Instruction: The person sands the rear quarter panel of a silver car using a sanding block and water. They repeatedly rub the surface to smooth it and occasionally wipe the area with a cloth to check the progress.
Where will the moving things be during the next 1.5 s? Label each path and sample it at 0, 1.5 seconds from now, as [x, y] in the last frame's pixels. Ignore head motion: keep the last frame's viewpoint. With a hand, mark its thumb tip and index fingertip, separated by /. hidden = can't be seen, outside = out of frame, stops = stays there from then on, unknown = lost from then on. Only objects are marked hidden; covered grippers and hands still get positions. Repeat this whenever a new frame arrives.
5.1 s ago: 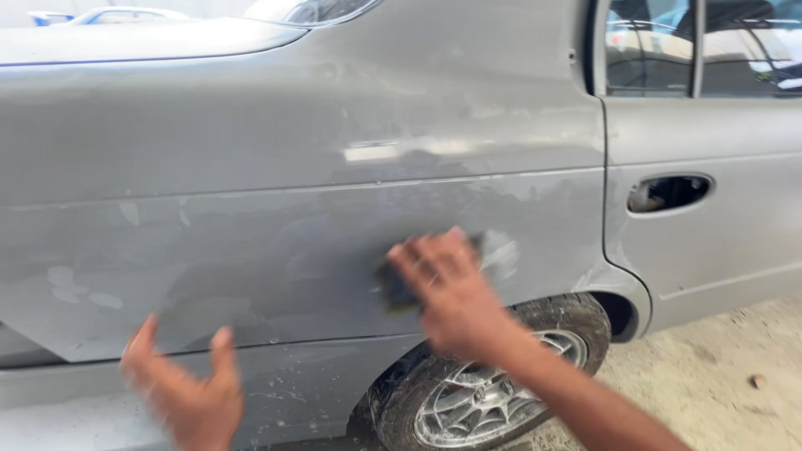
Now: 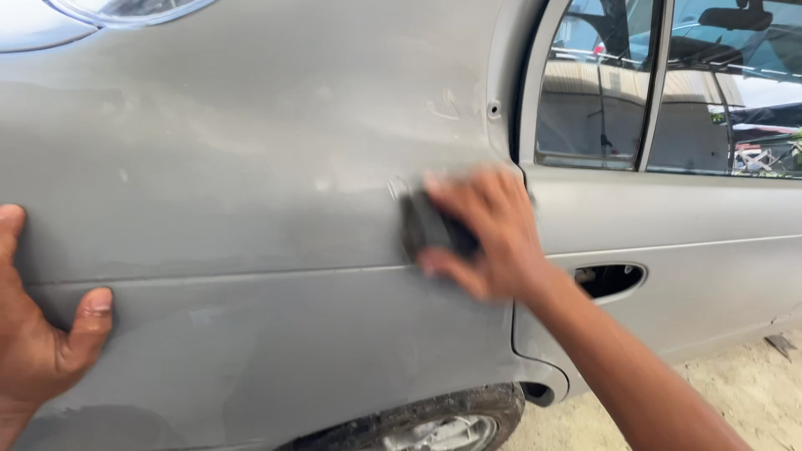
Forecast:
dark sanding block: [457, 223] [459, 243]
right hand: [420, 256]/[435, 183] [425, 297]/[438, 221]

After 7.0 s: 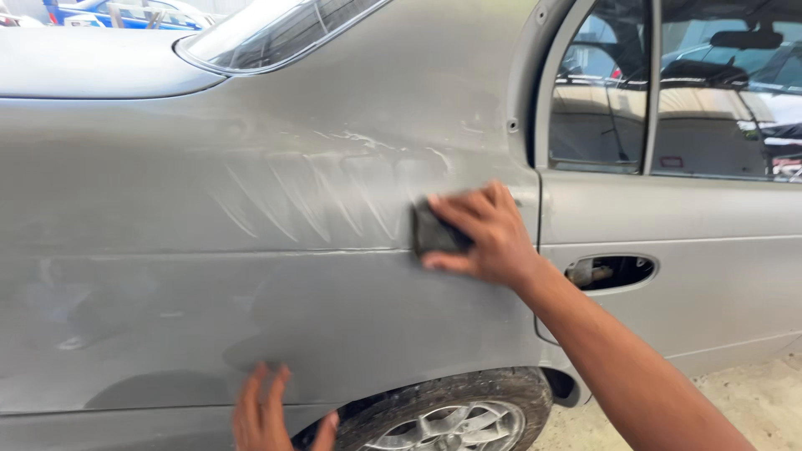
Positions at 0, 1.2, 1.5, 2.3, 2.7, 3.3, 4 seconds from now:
dark sanding block: [457, 229] [535, 223] [521, 183] [346, 142] [394, 148] [348, 141] [504, 164]
left hand: [335, 417]/[286, 378] [376, 378]/[264, 314] [385, 383]/[270, 319] [373, 384]/[266, 319] [373, 382]/[264, 319] [375, 386]/[268, 322] [382, 384]/[277, 321]
right hand: [426, 271]/[433, 206] [504, 223]/[544, 192] [483, 199]/[518, 159] [296, 180]/[303, 118] [352, 196]/[349, 131] [293, 178]/[305, 120] [478, 203]/[481, 145]

